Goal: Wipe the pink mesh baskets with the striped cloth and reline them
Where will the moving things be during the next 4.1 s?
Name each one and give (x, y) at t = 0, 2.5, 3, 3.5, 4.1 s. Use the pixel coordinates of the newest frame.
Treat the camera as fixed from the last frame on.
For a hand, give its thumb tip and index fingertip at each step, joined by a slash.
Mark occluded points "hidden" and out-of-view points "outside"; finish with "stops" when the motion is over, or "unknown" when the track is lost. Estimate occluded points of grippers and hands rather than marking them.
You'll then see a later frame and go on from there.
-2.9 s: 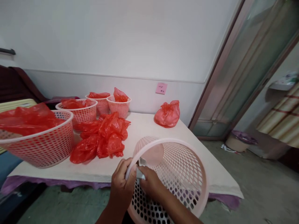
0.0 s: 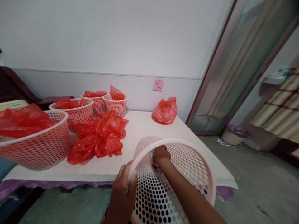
striped cloth: (155, 159) hidden (148, 163) (145, 171) (141, 184)
left hand: (136, 173)/(138, 163) (137, 175)/(140, 165) (135, 175)/(137, 164) (133, 172)/(134, 162) (131, 164)/(132, 157)

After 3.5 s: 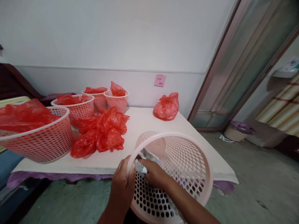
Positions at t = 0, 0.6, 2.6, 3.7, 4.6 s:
empty pink mesh basket: (168, 174) (167, 171) (160, 172) (156, 166) (158, 163)
striped cloth: (145, 165) (141, 177) (137, 161) (154, 181) (143, 174)
left hand: (133, 166)/(134, 156) (130, 157)/(131, 151) (130, 167)/(125, 173) (128, 156)/(123, 160) (129, 146)/(127, 152)

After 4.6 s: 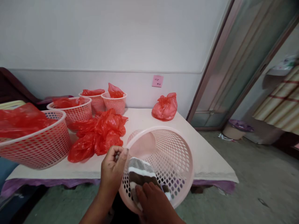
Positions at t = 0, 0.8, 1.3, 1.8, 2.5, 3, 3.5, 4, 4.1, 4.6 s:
empty pink mesh basket: (156, 167) (158, 171) (160, 173) (157, 165) (154, 161) (155, 159) (154, 168) (155, 168) stops
striped cloth: (142, 177) (148, 164) (140, 177) (141, 177) (152, 177) (135, 164) (151, 159) (142, 155) (146, 154) (146, 171)
left hand: (126, 150)/(125, 156) (126, 182)/(125, 192) (127, 181)/(126, 191) (125, 162)/(124, 171) (123, 151)/(120, 160) (127, 169)/(129, 179) (122, 161)/(118, 171) (124, 162)/(121, 173) (124, 162)/(121, 172) (122, 156)/(119, 166)
right hand: (140, 209)/(135, 187) (149, 173)/(145, 173) (136, 170)/(130, 164) (146, 203)/(138, 197) (148, 198)/(143, 185) (131, 170)/(129, 165) (150, 166)/(149, 167) (139, 166)/(135, 163) (144, 163)/(142, 163) (152, 192)/(146, 191)

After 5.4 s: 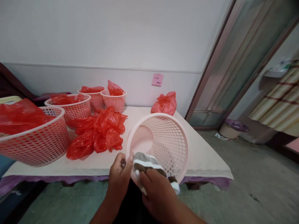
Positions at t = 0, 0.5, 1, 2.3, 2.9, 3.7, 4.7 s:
empty pink mesh basket: (157, 152) (154, 168) (159, 171) (156, 171) (154, 167) (154, 163) (161, 155)
striped cloth: (149, 169) (151, 160) (147, 161) (144, 158) (141, 169) (143, 164) (141, 161)
left hand: (131, 156)/(126, 166) (126, 161)/(121, 172) (132, 165)/(126, 174) (129, 164)/(124, 174) (125, 155)/(122, 163) (122, 154)/(121, 161) (137, 159)/(133, 168)
right hand: (143, 192)/(141, 184) (151, 169)/(150, 170) (148, 166)/(145, 164) (148, 159)/(145, 156) (149, 182)/(145, 178) (148, 173)/(143, 170) (138, 176)/(137, 169)

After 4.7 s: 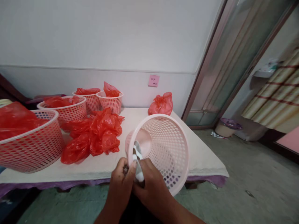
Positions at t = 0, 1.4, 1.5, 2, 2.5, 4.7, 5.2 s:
empty pink mesh basket: (157, 156) (156, 171) (156, 172) (157, 172) (148, 167) (157, 172) (153, 173)
striped cloth: (138, 163) (150, 156) (151, 150) (152, 163) (163, 156) hidden (143, 152)
left hand: (133, 161)/(129, 170) (127, 162)/(124, 171) (127, 161)/(125, 170) (128, 159)/(125, 167) (119, 156)/(116, 165) (126, 176)/(125, 187) (118, 175)/(117, 186)
right hand: (134, 179)/(133, 171) (152, 162)/(150, 162) (157, 153)/(153, 150) (159, 172)/(155, 172) (175, 164)/(171, 158) unknown

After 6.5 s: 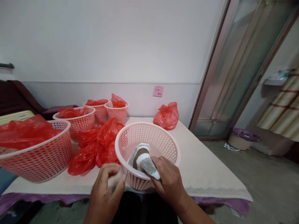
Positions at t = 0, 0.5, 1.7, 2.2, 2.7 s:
empty pink mesh basket: (147, 154) (132, 153) (145, 173) (135, 174) (142, 161)
striped cloth: (143, 162) (161, 149) (165, 150) (156, 155) (137, 180)
left hand: (126, 174)/(122, 170) (127, 169)/(124, 172) (125, 168)/(122, 175) (119, 161)/(118, 163) (127, 154)/(132, 157)
right hand: (151, 172)/(150, 158) (179, 147)/(178, 146) (167, 164)/(164, 159) (157, 171)/(154, 163) (132, 202)/(130, 191)

